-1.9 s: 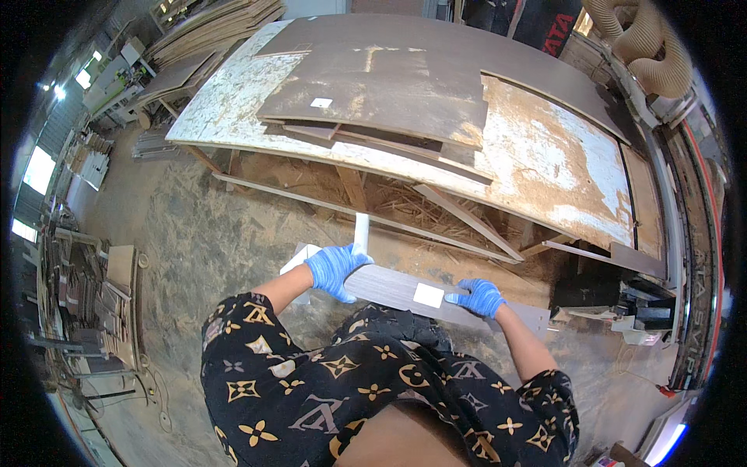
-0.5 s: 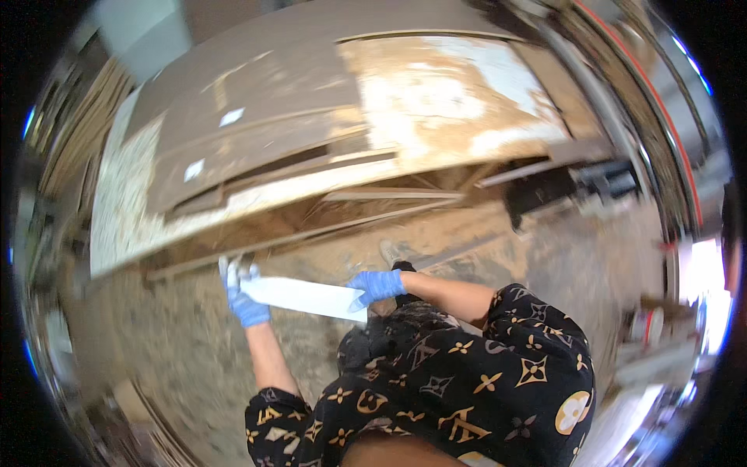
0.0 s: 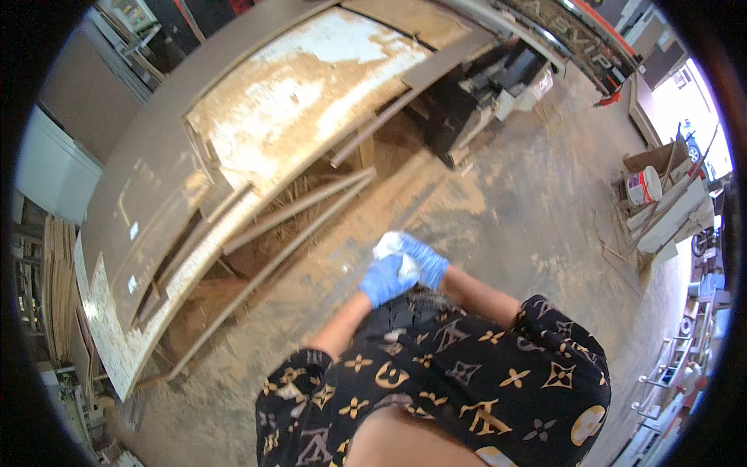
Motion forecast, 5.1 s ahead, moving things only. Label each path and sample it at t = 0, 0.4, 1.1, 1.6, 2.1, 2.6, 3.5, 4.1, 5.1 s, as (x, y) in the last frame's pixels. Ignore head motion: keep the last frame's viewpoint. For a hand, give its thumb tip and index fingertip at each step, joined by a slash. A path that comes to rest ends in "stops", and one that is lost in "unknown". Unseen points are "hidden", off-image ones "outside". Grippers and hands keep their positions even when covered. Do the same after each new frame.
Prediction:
white paper strip: (393, 249) (507, 272) (466, 299) (474, 381) (493, 383) (519, 345) (564, 312) (573, 350) (612, 292)
left hand: (420, 279)/(406, 269) (496, 277)/(494, 257) (424, 278)/(425, 268) (481, 300)/(483, 290) (497, 301)/(497, 293) (536, 248)/(535, 242) (551, 230)/(549, 225) (552, 265)/(545, 257) (566, 225)/(560, 222)
right hand: (396, 243)/(390, 236) (510, 246)/(505, 250) (481, 282)/(480, 280) (492, 379)/(491, 376) (511, 383)/(510, 381) (534, 346)/(533, 345) (577, 312)/(574, 312) (584, 345)/(581, 346) (619, 289)/(618, 289)

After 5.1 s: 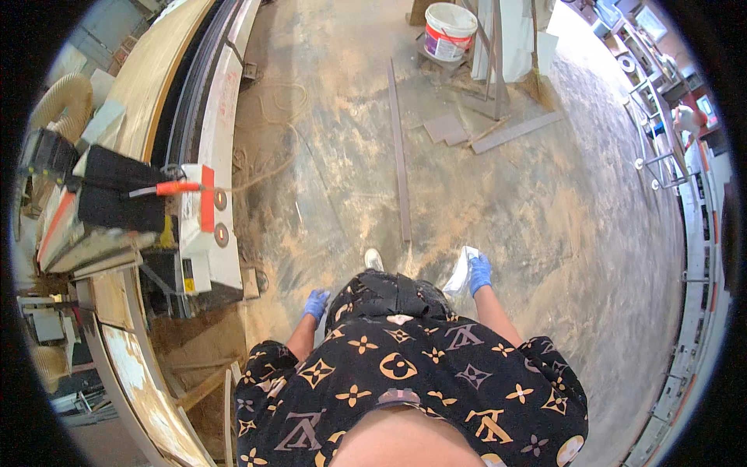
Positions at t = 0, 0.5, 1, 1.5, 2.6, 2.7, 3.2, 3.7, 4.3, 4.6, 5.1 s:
white paper strip: (461, 271) (454, 175) (465, 31) (451, 14) hidden hidden hidden hidden hidden hidden hidden
left hand: (328, 293)/(325, 289) (318, 244)/(315, 241) (367, 166)/(359, 169) (372, 166)/(362, 173) (417, 252)/(420, 260) (403, 270)/(406, 276) (350, 351)/(354, 352) (382, 382)/(384, 377) (354, 447)/(358, 444) (340, 438)/(345, 435) outside
right hand: (469, 255)/(469, 252) (459, 165)/(461, 162) (474, 30)/(475, 29) (467, 11)/(473, 16) (324, 188)/(324, 191) (322, 212)/(322, 214) (254, 312)/(255, 311) (247, 430)/(246, 427) (214, 466)/(202, 463) (210, 463)/(205, 460) outside

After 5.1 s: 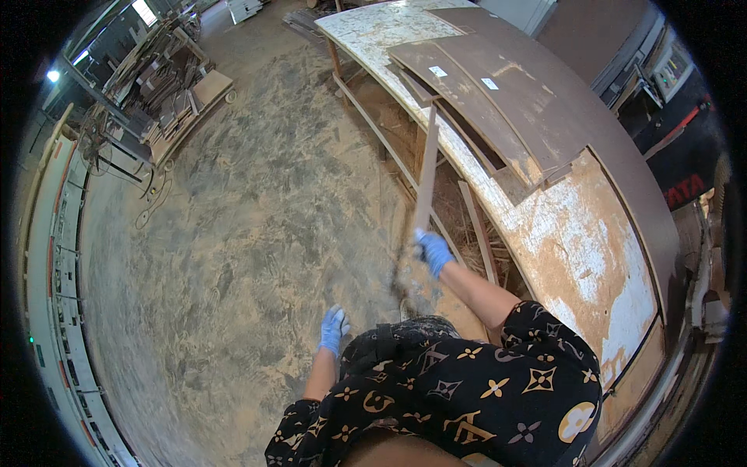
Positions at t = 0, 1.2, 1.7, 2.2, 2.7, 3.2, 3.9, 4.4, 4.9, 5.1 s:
narrow brown board with label: (469, 99) (469, 99) (469, 99) (469, 99) (469, 99) (451, 100) (448, 102) (398, 131) (388, 137) (389, 133)
stack of brown panels: (505, 84) (505, 84) (505, 84) (505, 84) (505, 84) (485, 92) (486, 93) (446, 109) (435, 116) (434, 115)
thin wooden strip: (425, 193) outside hidden hidden hidden hidden hidden hidden hidden hidden
left hand: (340, 311)/(340, 306) outside (273, 378)/(277, 373) (345, 210)/(344, 207) (326, 129)/(329, 133) (390, 76)/(381, 65) (395, 67)/(393, 69) (344, 80)/(349, 81) (354, 62)/(358, 79) (351, 60)/(355, 78)
right hand: (411, 239)/(410, 244) (343, 323)/(348, 323) (384, 292)/(390, 286) (529, 199)/(538, 211) (547, 199)/(542, 200) (514, 184)/(513, 193) (506, 183)/(498, 197) (444, 206)/(437, 215) (440, 249)/(435, 248) (443, 236)/(444, 237)

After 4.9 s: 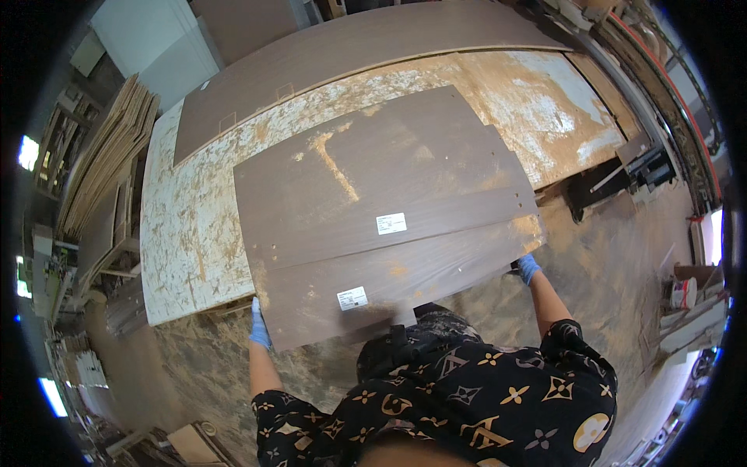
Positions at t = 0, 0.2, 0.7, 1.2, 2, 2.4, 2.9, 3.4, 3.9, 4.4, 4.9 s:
narrow brown board with label: (399, 278) (399, 275) (409, 320) (406, 331) (414, 335) (412, 318) (405, 298) (390, 295) (353, 330) (316, 376) (306, 401)
stack of brown panels: (379, 210) (382, 212) (383, 254) (375, 253) (375, 251) (349, 233) (305, 254) (305, 310) (293, 372) (268, 422) (284, 439)
left hand: (255, 298)/(278, 296) (257, 302)/(281, 301) (271, 350)/(291, 342) (270, 342)/(287, 338) (255, 292)/(269, 287) (243, 311)/(256, 300) (260, 390)/(263, 374) (333, 441)/(326, 428) (374, 466)/(362, 460) outside outside
right hand: (518, 244)/(510, 248) (514, 239)/(508, 238) (520, 273)/(515, 269) (517, 284)/(505, 279) (513, 261)/(498, 259) (479, 227)/(466, 233) (421, 201)/(413, 212) (384, 188)/(378, 199) (299, 258)/(300, 268) (240, 313)/(246, 318) (230, 343)/(237, 344)

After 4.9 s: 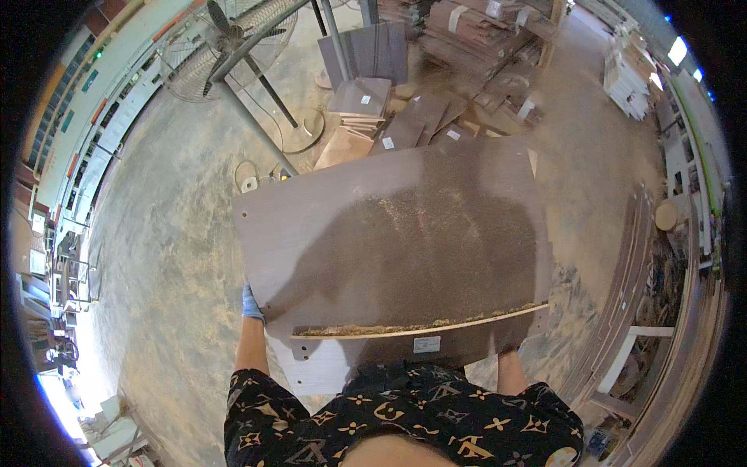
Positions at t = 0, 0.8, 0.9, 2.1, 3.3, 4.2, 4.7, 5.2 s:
narrow brown board with label: (414, 348) (444, 214) (437, 194) (447, 166) (450, 166) hidden hidden hidden
stack of brown panels: (397, 257) (390, 175) (385, 163) (386, 164) (390, 178) hidden hidden hidden
left hand: (249, 285)/(264, 280) (301, 256)/(313, 253) (310, 252)/(320, 252) (371, 259)/(361, 257) (375, 382)/(375, 385) (369, 431)/(380, 436) (413, 362)/(416, 362) (486, 452)/(488, 448)
right hand: (527, 315)/(516, 309) (490, 141)/(499, 142) (476, 147)/(486, 143) (445, 159)/(451, 143) (451, 267)/(454, 263) (227, 342)/(233, 332) outside/(309, 463) outside

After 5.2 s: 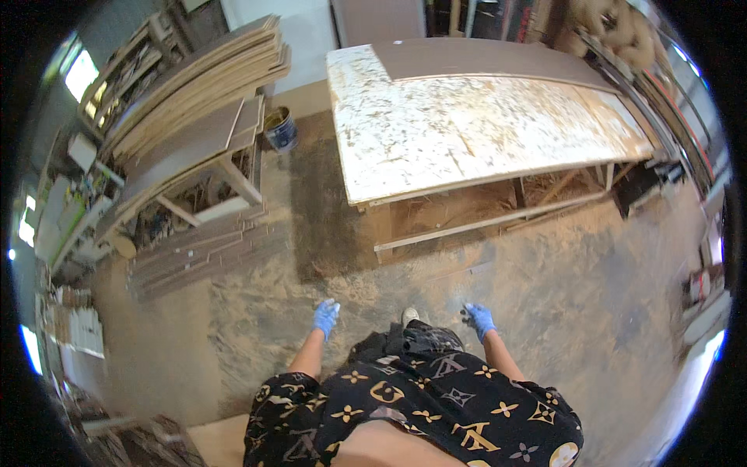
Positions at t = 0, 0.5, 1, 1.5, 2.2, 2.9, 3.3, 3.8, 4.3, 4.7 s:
long brown panel: (496, 58) (496, 58) (496, 58) (496, 58) (498, 74) (503, 120) (474, 134) (424, 126) (449, 164) (480, 201)
left hand: (336, 310)/(333, 307) (269, 268)/(269, 267) (298, 122)/(297, 119) (350, 71)/(348, 66) (387, 53)/(383, 49) (365, 111)/(373, 103) (303, 144)/(318, 132) (281, 127)/(286, 115) (298, 164)/(301, 162) (326, 208)/(336, 210)
right hand: (464, 306)/(461, 309) (354, 161)/(353, 163) (377, 132)/(379, 132) (383, 104)/(389, 107) (403, 92)/(412, 96) (453, 203)/(446, 207) (389, 258)/(382, 258) (310, 213)/(313, 223) (362, 266)/(370, 279) (371, 246)/(384, 250)

